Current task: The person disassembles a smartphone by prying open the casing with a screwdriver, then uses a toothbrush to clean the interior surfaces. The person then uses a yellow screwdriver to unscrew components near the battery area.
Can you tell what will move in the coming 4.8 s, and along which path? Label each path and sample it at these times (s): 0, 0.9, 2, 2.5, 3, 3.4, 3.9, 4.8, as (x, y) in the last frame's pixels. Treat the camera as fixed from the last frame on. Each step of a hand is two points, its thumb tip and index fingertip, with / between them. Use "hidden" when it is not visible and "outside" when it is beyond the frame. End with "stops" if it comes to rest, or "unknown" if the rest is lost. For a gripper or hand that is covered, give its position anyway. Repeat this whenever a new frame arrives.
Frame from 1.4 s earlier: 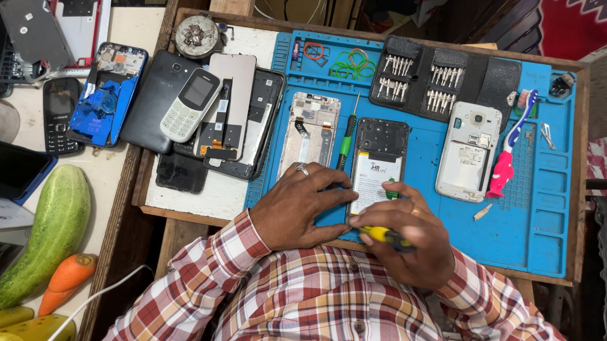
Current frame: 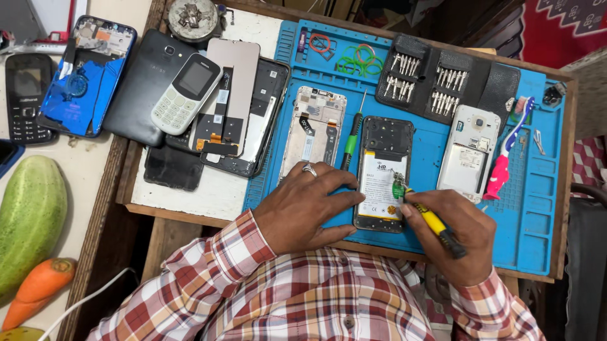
yellow and black screwdriver: (432, 221) (477, 211) (475, 197) (475, 197) (475, 194) (477, 194) (474, 173) (465, 156)
left hand: (349, 235)/(358, 199) (342, 227)/(360, 209) (366, 251)/(366, 200) (364, 246)/(362, 204) stops
right hand: (408, 208)/(413, 196) (453, 199)/(459, 182) (452, 190)/(456, 181) (450, 190)/(454, 180) (450, 188)/(454, 178) (453, 188)/(456, 178) (447, 171)/(455, 167) (442, 169)/(514, 145)

